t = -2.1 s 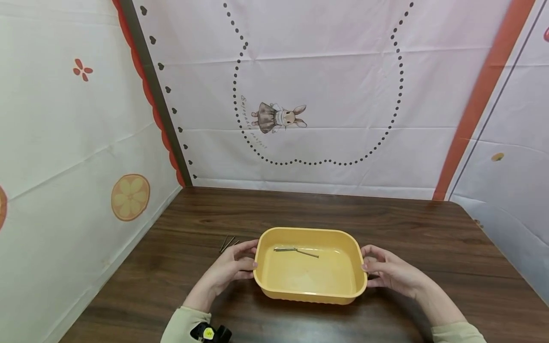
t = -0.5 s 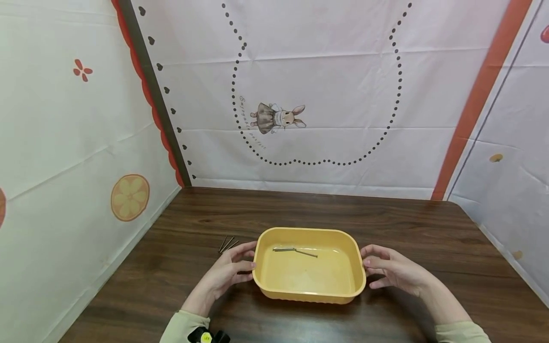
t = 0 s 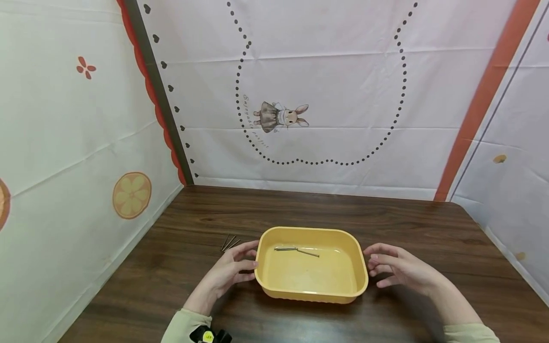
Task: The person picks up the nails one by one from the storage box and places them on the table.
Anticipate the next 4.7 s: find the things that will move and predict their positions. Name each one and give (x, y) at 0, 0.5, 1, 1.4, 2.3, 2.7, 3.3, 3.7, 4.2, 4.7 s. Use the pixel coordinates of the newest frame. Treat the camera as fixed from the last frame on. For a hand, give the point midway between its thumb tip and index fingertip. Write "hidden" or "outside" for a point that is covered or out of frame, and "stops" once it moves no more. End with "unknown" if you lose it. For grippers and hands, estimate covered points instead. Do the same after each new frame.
right hand: (366, 258) (376, 252) (383, 243) (376, 233) (337, 211) (317, 219) (300, 228) (294, 234) (287, 238) (283, 243)

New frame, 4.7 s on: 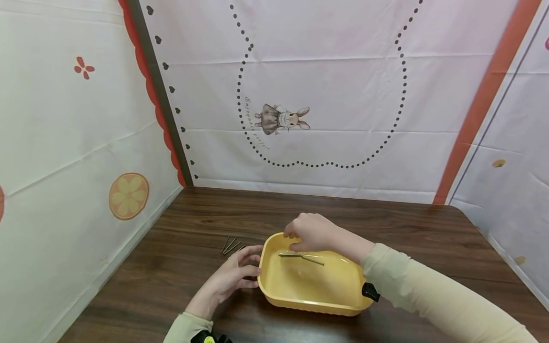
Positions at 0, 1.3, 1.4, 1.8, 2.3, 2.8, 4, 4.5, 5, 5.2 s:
long metal nail: (290, 254) (290, 254) (290, 254) hidden hidden hidden hidden hidden (326, 241) (340, 240)
right hand: (284, 245) (284, 260) (285, 260) (279, 260) (283, 262) (283, 262) (280, 261) (293, 242) (326, 240) (338, 240)

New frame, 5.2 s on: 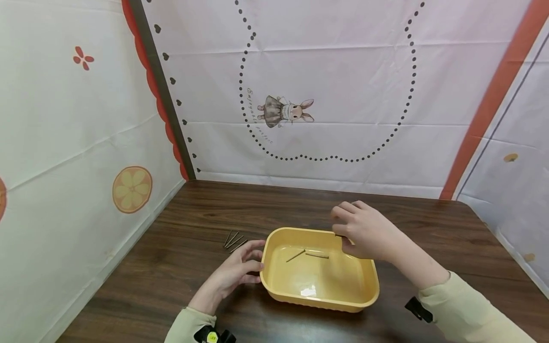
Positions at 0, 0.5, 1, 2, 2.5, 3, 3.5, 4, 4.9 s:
long metal nail: (345, 238) (381, 244) (397, 265) (395, 272) (395, 276) (392, 282) stops
right hand: (342, 237) (376, 244) (395, 266) (392, 276) (392, 281) (391, 286) stops

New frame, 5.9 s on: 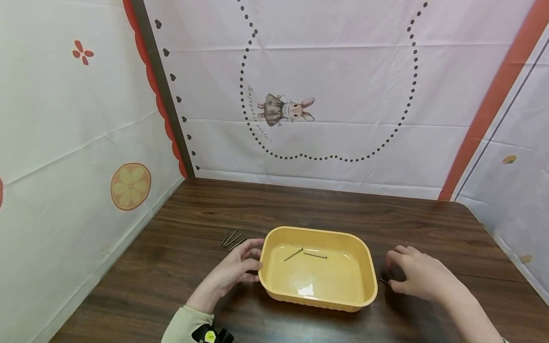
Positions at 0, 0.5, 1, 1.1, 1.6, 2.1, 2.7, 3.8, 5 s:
right hand: (388, 280) (390, 273) (385, 257) (384, 255) (380, 248) (366, 240) (342, 242) (314, 240) (293, 254)

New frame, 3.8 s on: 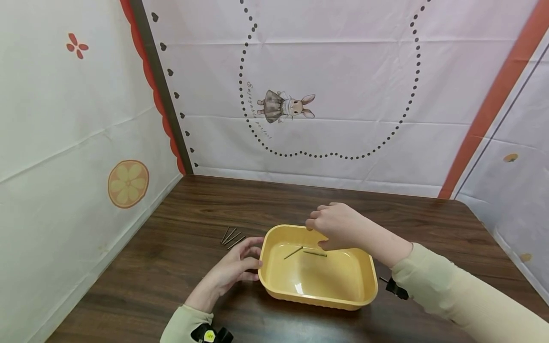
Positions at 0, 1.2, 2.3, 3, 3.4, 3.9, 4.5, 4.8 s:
long metal nail: (293, 252) (293, 252) hidden hidden (290, 250) (298, 240) (307, 231) (313, 227)
right hand: (314, 239) (293, 253) (290, 257) (287, 259) (289, 249) (297, 238) (308, 227) (314, 225)

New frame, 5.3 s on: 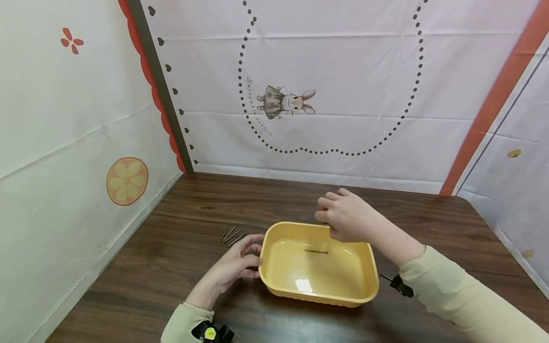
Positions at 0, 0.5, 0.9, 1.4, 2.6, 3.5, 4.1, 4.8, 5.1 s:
long metal nail: (327, 225) (348, 226) hidden hidden hidden (389, 270) stops
right hand: (329, 222) (348, 224) (371, 229) (387, 241) (398, 278) stops

